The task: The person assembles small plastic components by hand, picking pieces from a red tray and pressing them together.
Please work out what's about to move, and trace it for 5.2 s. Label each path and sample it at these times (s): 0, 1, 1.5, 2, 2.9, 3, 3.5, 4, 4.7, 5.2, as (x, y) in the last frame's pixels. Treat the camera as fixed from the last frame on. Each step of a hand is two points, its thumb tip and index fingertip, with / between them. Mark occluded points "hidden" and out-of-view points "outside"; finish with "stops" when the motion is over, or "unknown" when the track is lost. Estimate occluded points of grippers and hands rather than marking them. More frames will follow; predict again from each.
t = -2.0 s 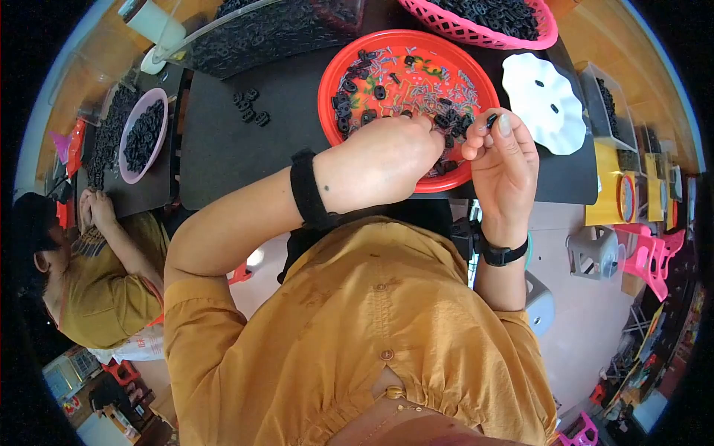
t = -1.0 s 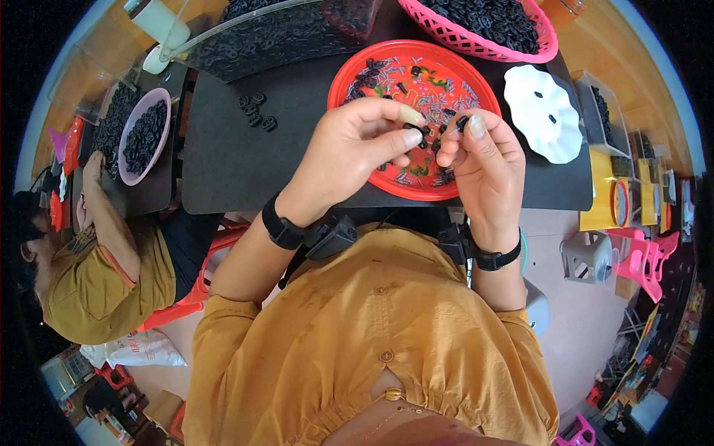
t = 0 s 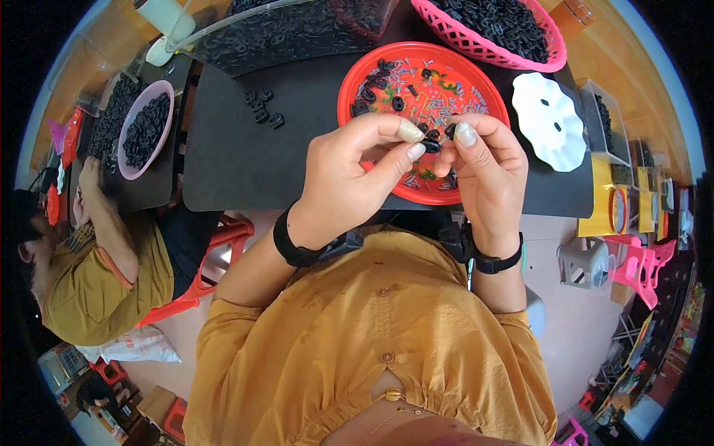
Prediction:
small black plastic insert: (451, 130) (435, 130) (419, 131) (416, 148) (424, 154) (424, 158) hidden hidden hidden hidden
black oval plastic housing: (430, 146) (418, 152) (420, 161) (419, 160) (425, 161) (425, 164) (523, 54) hidden hidden hidden
left hand: (408, 148)/(411, 129) (406, 157)/(401, 140) (407, 164)/(401, 154) (406, 160)/(397, 150) (414, 157)/(391, 149) (412, 160)/(392, 151) (394, 147)/(393, 135) (393, 158)/(393, 146) (385, 102)/(388, 96) (388, 104)/(391, 107)
right hand: (464, 133)/(453, 120) (453, 126)/(444, 117) (434, 136)/(426, 126) (427, 142)/(420, 136) (424, 174)/(424, 139) (423, 176)/(423, 145) (521, 63)/(519, 50) (483, 79)/(480, 72) (420, 102)/(418, 99) (432, 132)/(429, 128)

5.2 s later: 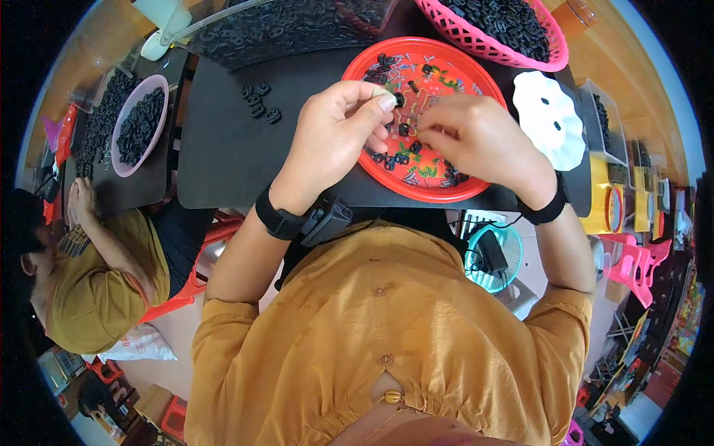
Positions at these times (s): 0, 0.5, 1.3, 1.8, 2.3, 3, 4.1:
small black plastic insert: hidden hidden (437, 135) (435, 135) (429, 134) (475, 122) (479, 132)
left hand: (388, 99)/(391, 103) (384, 105)/(388, 109) (416, 130)/(420, 132) (419, 137)/(418, 134) (413, 122)/(419, 129) (400, 110)/(403, 97) (388, 138)/(388, 129)
right hand: (433, 128)/(430, 125) (424, 145)/(429, 140) (447, 142)/(439, 135) (441, 146)/(440, 139) (435, 149)/(432, 134) (473, 129)/(466, 114) (478, 137)/(472, 123)

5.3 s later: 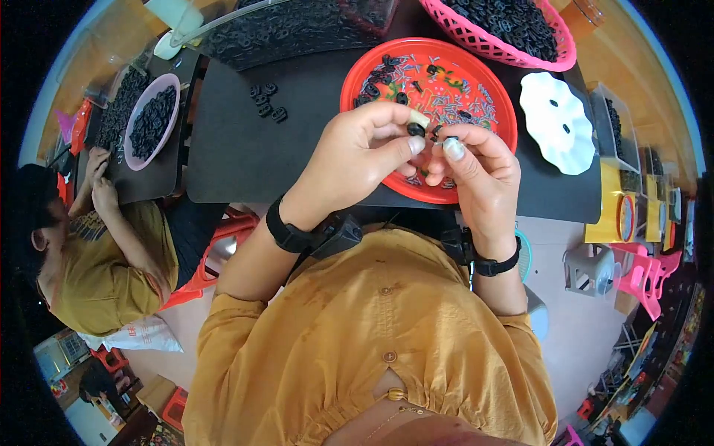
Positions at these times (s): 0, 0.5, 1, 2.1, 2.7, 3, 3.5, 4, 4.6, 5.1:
small black plastic insert: (450, 139) (433, 139) (427, 135) (423, 138) (420, 141) (418, 142) (419, 139) (420, 156) hidden hidden
black oval plastic housing: (416, 130) (416, 139) (412, 147) (420, 156) (421, 156) (419, 152) (415, 150) (421, 162) hidden hidden
left hand: (419, 144)/(428, 124) (413, 148)/(427, 123) (401, 141)/(414, 132) (406, 157)/(405, 140) (407, 155)/(406, 139) (405, 153)/(404, 136) (400, 150)/(400, 132) (408, 151)/(403, 143) (379, 140)/(379, 120) (385, 151)/(384, 133)
right hand: (450, 146)/(442, 129) (436, 147)/(428, 130) (430, 142)/(423, 126) (434, 142)/(426, 127) (430, 145)/(420, 129) (428, 143)/(417, 129) (414, 166)/(417, 124) (421, 169)/(422, 138) (522, 31)/(530, 17) (463, 103)/(462, 100)

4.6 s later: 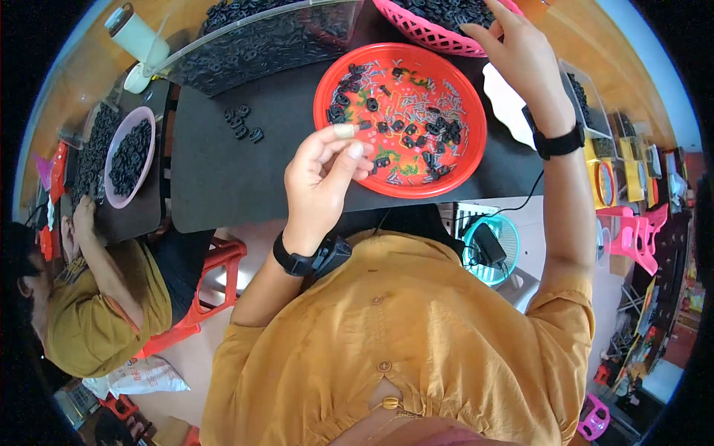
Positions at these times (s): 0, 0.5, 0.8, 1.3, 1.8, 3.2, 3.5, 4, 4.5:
left hand: (356, 148)/(353, 128) (363, 157)/(360, 140) (365, 153)/(362, 137) (412, 119)/(406, 118) (432, 108)/(433, 123) (412, 133)/(415, 120) (411, 130)/(413, 114) (413, 132)/(416, 119) (406, 127)/(413, 115)
right hand: (478, 23)/(484, 8) (430, 100)/(429, 98) (427, 96)/(431, 94) (432, 127)/(430, 119) (458, 118)/(458, 109) (443, 138)/(437, 127) (436, 137)/(433, 124) (432, 134)/(427, 125) (445, 133)/(433, 119)

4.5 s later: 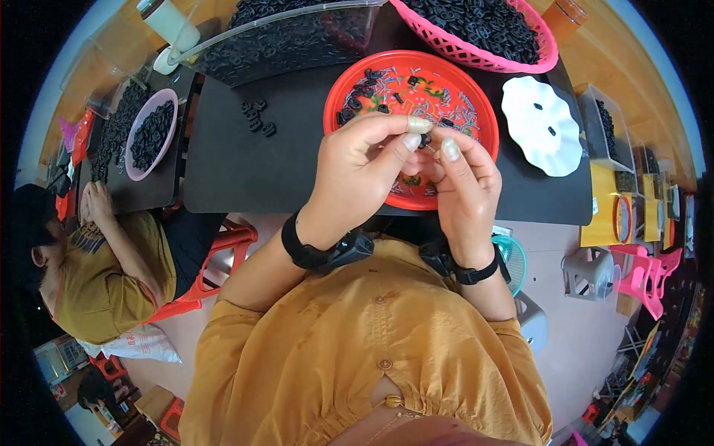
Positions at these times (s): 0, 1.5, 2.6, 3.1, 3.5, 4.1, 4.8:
small black plastic insert: (424, 140) (484, 142) (419, 138) (432, 122) (497, 131) (500, 150) (411, 135)
black oval plastic housing: hidden hidden (395, 149) (384, 146) (407, 143) (436, 141) (399, 148)
left hand: (410, 135)/(418, 124) (380, 119)/(386, 107) (387, 161)/(390, 133) (372, 153)/(369, 137) (427, 140)/(429, 132) (431, 147)/(440, 134) (390, 150)/(400, 134)
right hand: (448, 146)/(439, 130) (488, 145)/(483, 130) (426, 147)/(421, 128) (437, 129)/(433, 112) (502, 134)/(500, 120) (506, 155)/(503, 139) (420, 142)/(415, 124)

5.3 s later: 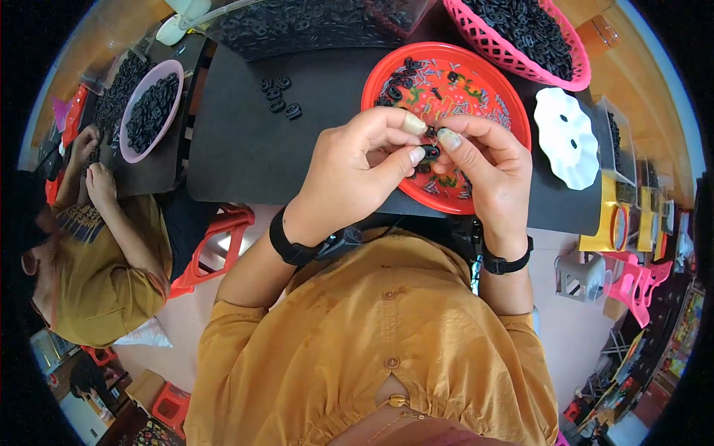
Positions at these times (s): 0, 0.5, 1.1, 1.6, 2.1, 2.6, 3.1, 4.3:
small black plastic insert: (433, 132) (429, 140) (427, 142) (425, 151) hidden hidden hidden hidden
black oval plastic housing: (430, 152) (427, 156) (428, 152) (427, 158) (476, 124) hidden hidden hidden
left hand: (417, 151)/(418, 126) (418, 156)/(415, 138) (414, 152)/(401, 142) (411, 160)/(390, 153) (415, 143)/(412, 125) (400, 151)/(402, 136) (375, 137)/(373, 123) (388, 118)/(396, 88)
right hand: (449, 136)/(443, 121) (439, 144)/(431, 128) (426, 166)/(428, 127) (427, 169)/(427, 140) (472, 139)/(477, 116) (514, 149)/(505, 121) (432, 107)/(425, 90) (502, 143)/(491, 134)

